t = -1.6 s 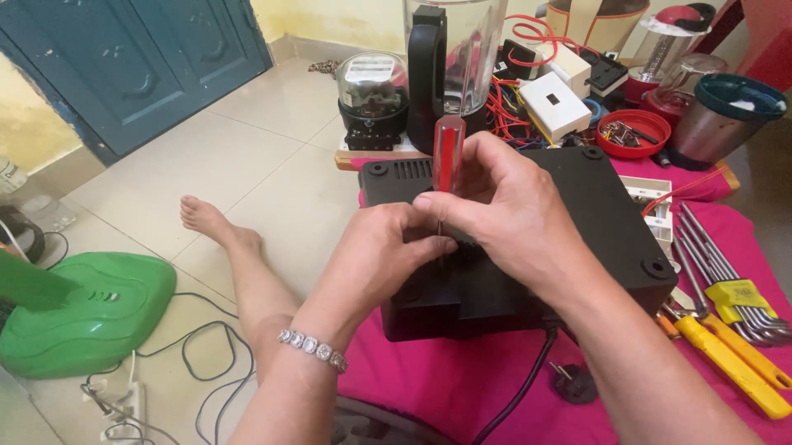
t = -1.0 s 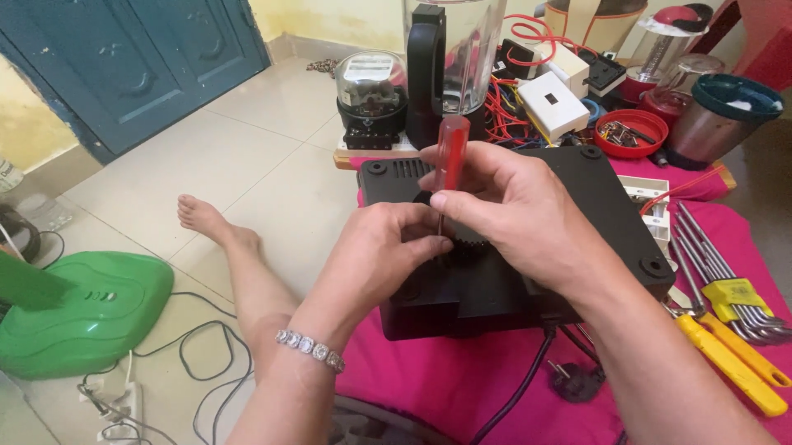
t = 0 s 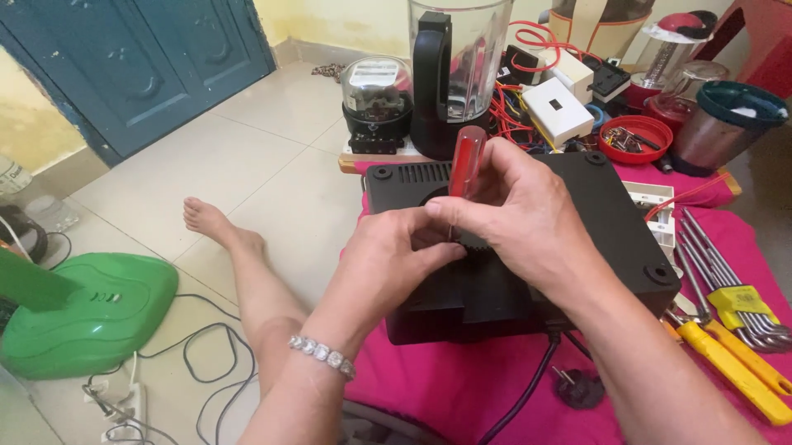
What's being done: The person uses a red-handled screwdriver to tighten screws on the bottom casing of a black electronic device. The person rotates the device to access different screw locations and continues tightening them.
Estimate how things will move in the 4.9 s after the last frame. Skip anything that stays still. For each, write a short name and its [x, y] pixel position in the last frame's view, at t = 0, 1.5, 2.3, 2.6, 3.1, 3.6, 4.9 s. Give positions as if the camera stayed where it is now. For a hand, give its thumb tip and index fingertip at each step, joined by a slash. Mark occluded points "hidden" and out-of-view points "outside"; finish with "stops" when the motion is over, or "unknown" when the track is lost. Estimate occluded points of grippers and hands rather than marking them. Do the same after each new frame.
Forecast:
right hand: [441, 208]/[461, 194] [443, 213]/[460, 198] [442, 222]/[454, 212] [446, 226]/[431, 205] [443, 221]/[444, 209] [445, 220]/[450, 209] [445, 222]/[425, 176]

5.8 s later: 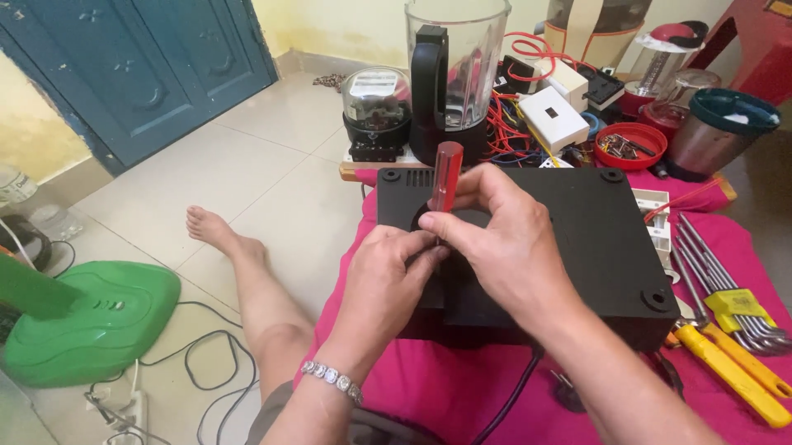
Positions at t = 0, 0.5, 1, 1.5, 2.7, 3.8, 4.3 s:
red-handled screwdriver: [443, 193] [449, 194] [685, 121] [660, 283] [662, 342] [732, 239] [659, 210]
left hand: [437, 256]/[440, 247] [440, 257]/[443, 249] [452, 278]/[447, 223] [500, 264]/[491, 234] [478, 264]/[482, 231] [562, 262]/[564, 237] [553, 228]/[550, 221]
right hand: [434, 224]/[443, 203] [434, 222]/[435, 205] [670, 115]/[665, 102] [655, 304]/[657, 310] [624, 307]/[628, 312] [679, 243]/[692, 259] [644, 225]/[619, 208]

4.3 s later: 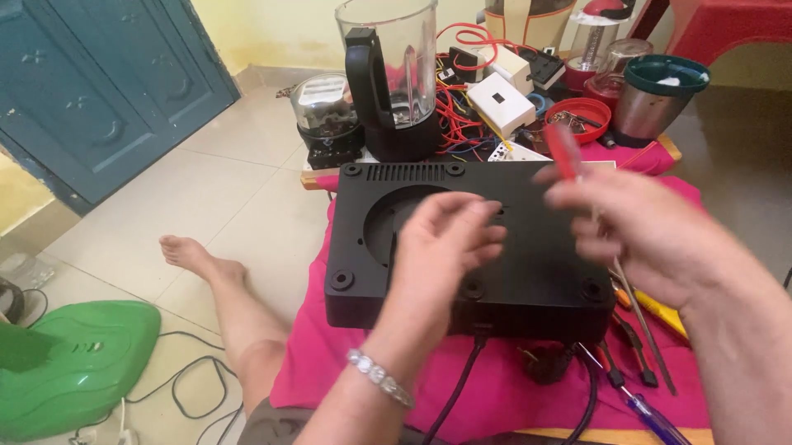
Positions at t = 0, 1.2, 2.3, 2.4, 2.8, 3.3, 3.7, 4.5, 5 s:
red-handled screwdriver: [577, 179] [662, 154] [656, 101] [656, 93] [578, 62] [530, 78] [519, 98] [491, 167] [479, 194]
small silver screw: hidden [485, 236] [458, 227] [458, 229] [464, 242] [457, 254] [448, 265] hidden hidden
left hand: [477, 208]/[481, 202] [475, 245]/[485, 241] [451, 240]/[455, 227] [451, 241]/[455, 229] [457, 253]/[460, 238] [447, 243]/[451, 233] [428, 223]/[435, 215] stops
right hand: [564, 195]/[545, 183] [671, 136]/[651, 137] [640, 95]/[624, 95] [636, 91]/[623, 87] [560, 84]/[558, 65] [511, 106]/[506, 90] [500, 128]/[494, 92] [479, 196]/[470, 159] [471, 222]/[459, 187]

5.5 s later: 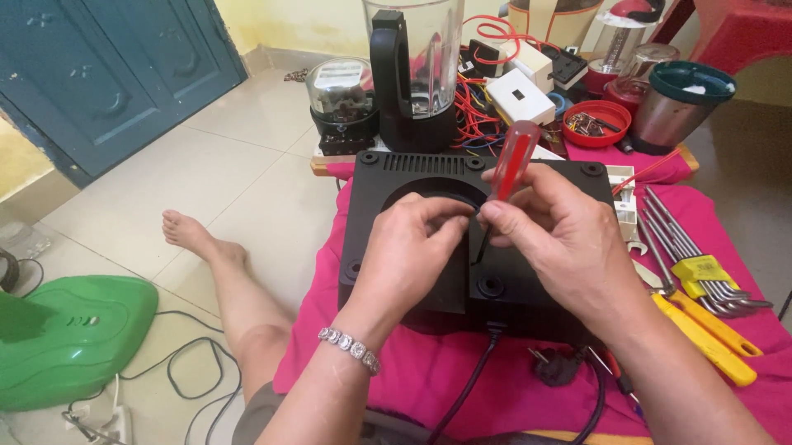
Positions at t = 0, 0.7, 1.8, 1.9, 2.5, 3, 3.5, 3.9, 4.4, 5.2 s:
red-handled screwdriver: [504, 185] [504, 184] [492, 179] [490, 175] [497, 180] [492, 183] [491, 182] [503, 186] [492, 183] [491, 189]
left hand: [460, 225]/[467, 217] [480, 254]/[485, 242] [479, 250]/[477, 239] [479, 251]/[482, 239] [479, 255]/[481, 246] [482, 254]/[486, 245] [484, 256]/[482, 245] [477, 260]/[482, 246] [482, 252]/[488, 243] [480, 255]/[488, 250]
right hand: [496, 217]/[489, 180] [497, 218]/[486, 172] [478, 210]/[475, 168] [489, 206]/[472, 164] [480, 210]/[484, 169] [490, 215]/[475, 179] [480, 216]/[488, 191] [477, 213]/[501, 191] [493, 214]/[471, 164] [488, 218]/[464, 173]

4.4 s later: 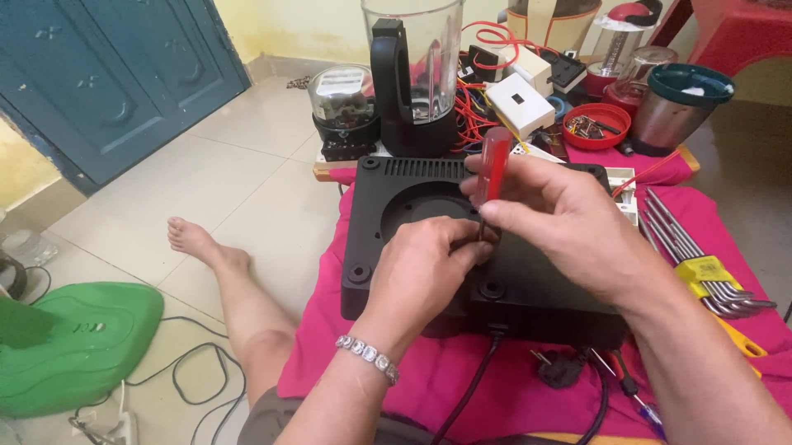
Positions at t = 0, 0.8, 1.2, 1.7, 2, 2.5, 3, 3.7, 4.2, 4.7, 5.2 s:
red-handled screwdriver: [490, 184] [490, 190] [496, 185] [490, 185] [491, 187] [492, 187] [490, 187] [490, 188] [487, 186] [764, 64] outside
left hand: [481, 252]/[487, 244] [479, 255]/[487, 251] [483, 255]/[489, 248] [482, 254]/[485, 251] [481, 255]/[487, 250] [479, 255]/[481, 249] [476, 253]/[482, 247] [478, 256]/[475, 253] [480, 250]/[474, 252] [493, 263]/[492, 251] [423, 196]/[434, 176]
right hand: [491, 214]/[469, 166] [487, 219]/[463, 175] [491, 212]/[474, 162] [487, 215]/[467, 176] [482, 217]/[468, 165] [489, 216]/[461, 180] [486, 219]/[468, 187] [480, 221]/[472, 205] [477, 216]/[468, 210] [750, 52]/[743, 29] outside

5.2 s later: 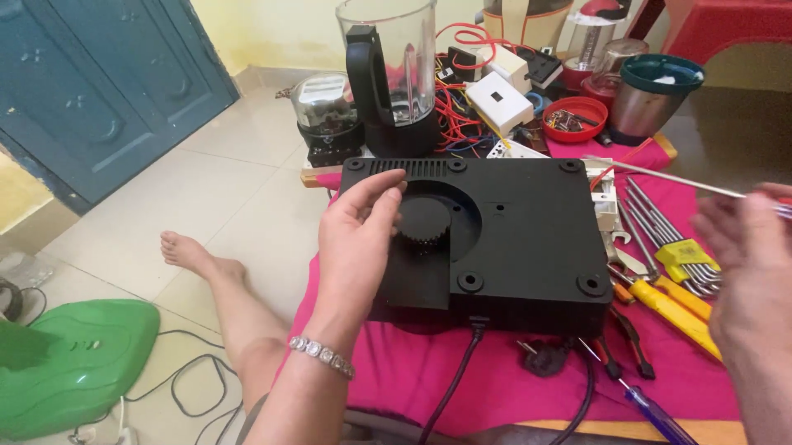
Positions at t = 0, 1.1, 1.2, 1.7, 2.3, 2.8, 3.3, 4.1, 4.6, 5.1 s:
red-handled screwdriver: [765, 204] [676, 277] [676, 277] [676, 277] [676, 277] [676, 277] [676, 277] [676, 277] [655, 275] [664, 278]
black electronic device with power cord: [467, 244] [466, 245] [467, 244] [448, 233] [432, 235] stops
small silver screw: hidden hidden hidden hidden hidden [604, 210] [527, 226] [361, 299] [343, 289] [354, 297]
left hand: [394, 197]/[404, 176] [349, 226]/[341, 211] [350, 226]/[341, 211] [333, 241]/[324, 233] [333, 262]/[305, 249] [519, 234]/[521, 213] [512, 222]/[513, 214] [351, 307]/[355, 297] [333, 286]/[352, 284] [340, 301]/[350, 294]
right hand: [758, 201]/[761, 181] [664, 273]/[653, 273] [656, 272]/[644, 272] [601, 278]/[600, 271] [562, 284]/[565, 278] [619, 218]/[608, 205] [548, 229]/[544, 211] [654, 275]/[649, 276] [653, 288]/[660, 284] [670, 278]/[688, 277]

